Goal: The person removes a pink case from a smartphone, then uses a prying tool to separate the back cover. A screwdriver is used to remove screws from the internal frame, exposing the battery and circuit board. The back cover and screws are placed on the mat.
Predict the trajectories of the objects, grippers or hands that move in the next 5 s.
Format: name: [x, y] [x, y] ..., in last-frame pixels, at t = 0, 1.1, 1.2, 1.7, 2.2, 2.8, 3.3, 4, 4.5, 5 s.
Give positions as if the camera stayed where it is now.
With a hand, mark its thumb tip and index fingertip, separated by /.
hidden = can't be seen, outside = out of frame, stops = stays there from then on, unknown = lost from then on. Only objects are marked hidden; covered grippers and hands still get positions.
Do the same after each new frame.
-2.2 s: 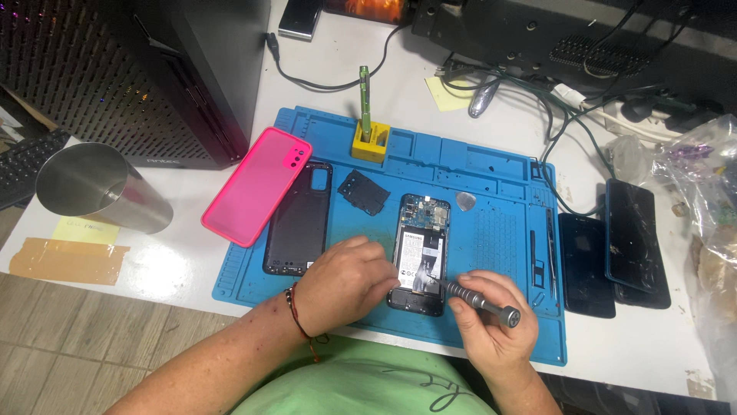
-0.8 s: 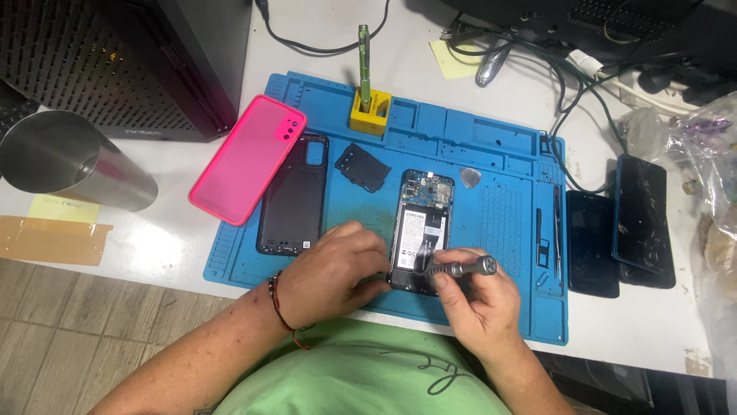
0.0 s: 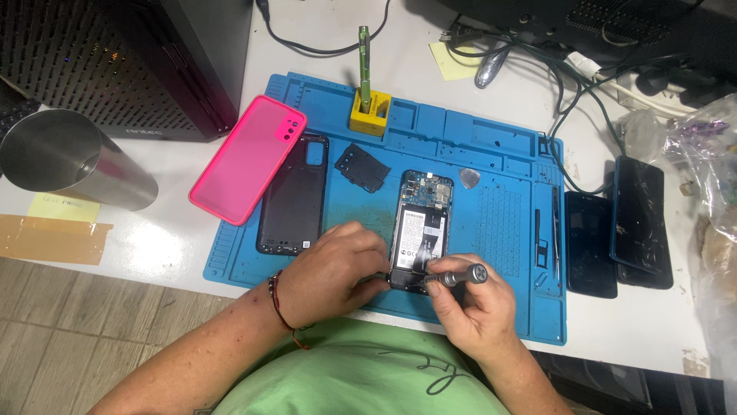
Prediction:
silver precision screwdriver: [453, 278] [440, 285] [431, 283] [429, 275] [431, 276] [433, 284] [432, 286] [435, 276] [446, 282] [433, 275]
left hand: [386, 287]/[385, 272] [404, 284]/[415, 289] [401, 285]/[415, 289] [401, 283]/[408, 286] [407, 285]/[403, 288] [415, 292]/[406, 292] [422, 295]/[414, 288] [423, 292]/[436, 276] [414, 291]/[416, 288] [416, 289]/[406, 284]
right hand: [432, 284]/[434, 268] [422, 292]/[416, 263] [416, 294]/[411, 261] [410, 286]/[412, 260] [418, 284]/[420, 267] [412, 292]/[421, 268] [424, 295]/[418, 270] [418, 286]/[423, 267] [409, 283]/[428, 253] [409, 283]/[417, 252]

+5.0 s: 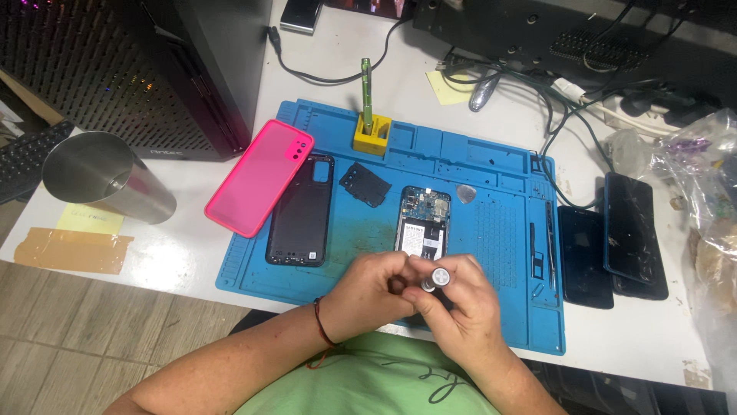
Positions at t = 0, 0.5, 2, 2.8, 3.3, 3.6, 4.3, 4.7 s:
silver precision screwdriver: [432, 282] [432, 283] [440, 286] [440, 278] [449, 281] [450, 281] [453, 285] [509, 285]
left hand: [417, 298]/[407, 293] [422, 300]/[401, 293] [417, 302]/[419, 287] [423, 298]/[421, 294] [401, 285]/[417, 277] [399, 289]/[414, 282] [412, 307]/[415, 294] [421, 289]/[422, 295]
right hand: [409, 290]/[416, 260] [420, 296]/[414, 264] [420, 293]/[424, 278] [428, 294]/[427, 264] [431, 290]/[436, 271] [434, 291]/[440, 272] [440, 292]/[446, 272] [499, 287]/[508, 273]

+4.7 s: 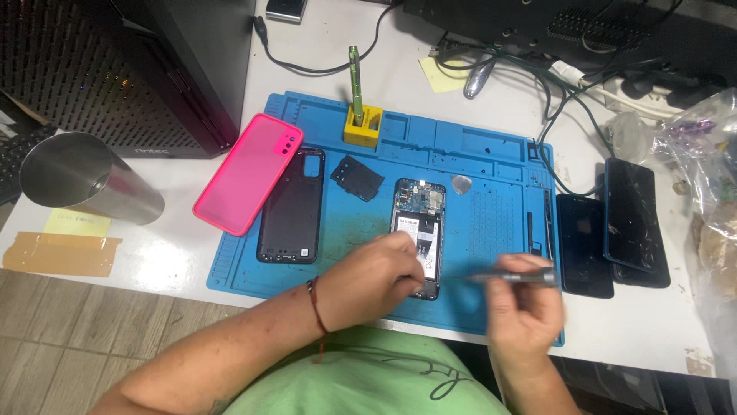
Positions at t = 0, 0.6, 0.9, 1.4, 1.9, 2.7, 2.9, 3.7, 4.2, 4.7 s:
silver precision screwdriver: [507, 277] [521, 273] [478, 285] [463, 287] [458, 289] [443, 289] [446, 290] [437, 293] stops
left hand: [416, 283]/[418, 289] [466, 238]/[471, 239] [421, 274]/[421, 284] [398, 280]/[403, 279] [398, 280]/[402, 281] [456, 311]/[443, 295] [454, 307]/[451, 290] [437, 300]/[461, 293] [442, 305]/[453, 280] [449, 311]/[434, 294]
right hand: [496, 279]/[505, 264] [510, 277]/[517, 260] [466, 293]/[469, 274] [449, 294]/[452, 277] [444, 296]/[447, 280] [421, 297]/[432, 278] [427, 299]/[428, 278] [428, 302]/[415, 278] [422, 304]/[415, 277] [424, 302]/[423, 281]

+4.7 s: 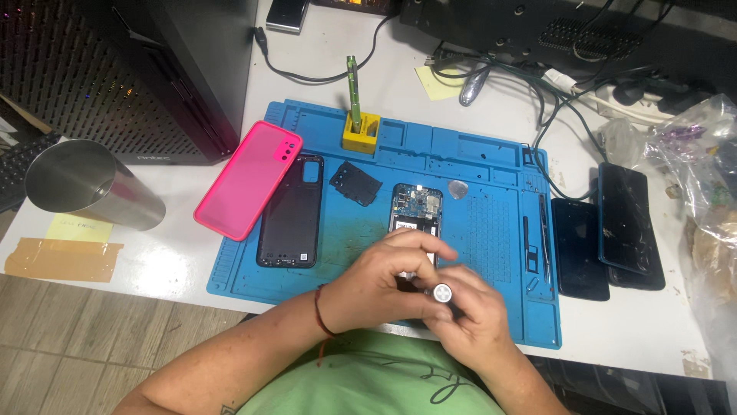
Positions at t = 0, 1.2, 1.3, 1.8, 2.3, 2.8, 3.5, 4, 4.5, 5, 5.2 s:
silver precision screwdriver: [436, 293] [448, 294] [445, 295] [450, 279] [463, 282] [552, 294] [531, 288] [446, 268] [463, 271] [491, 275] [491, 274]
left hand: [446, 312]/[431, 296] [444, 299]/[463, 291] [448, 308]/[455, 294] [414, 265]/[425, 253] [422, 310]/[424, 295] [461, 265]/[452, 274] [399, 264]/[397, 263] [377, 299]/[383, 289] [375, 298]/[374, 293] [390, 298]/[390, 276] [392, 293]/[389, 277]
right hand: [422, 304]/[421, 283] [431, 302]/[419, 275] [426, 306]/[423, 275] [432, 293]/[440, 278] [446, 293]/[450, 276] [529, 287]/[539, 275] [510, 286]/[514, 272] [427, 274]/[424, 257] [437, 277]/[436, 265] [480, 279]/[472, 270] [487, 276]/[474, 271]

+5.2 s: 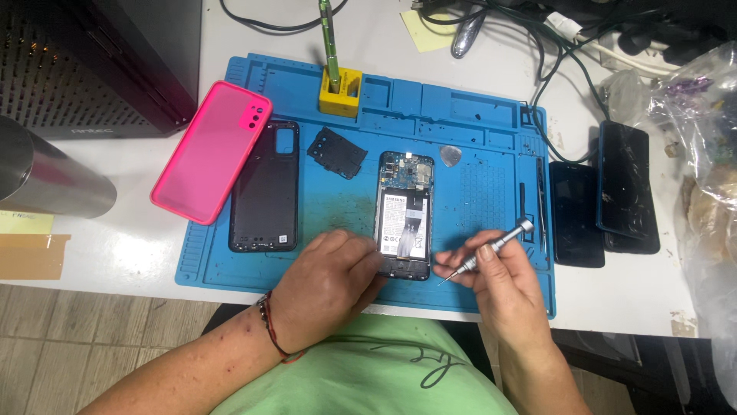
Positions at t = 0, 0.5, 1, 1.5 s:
left hand: [383, 275]/[379, 258] [380, 270]/[372, 274] [376, 279]/[377, 278] [390, 275]/[404, 255]

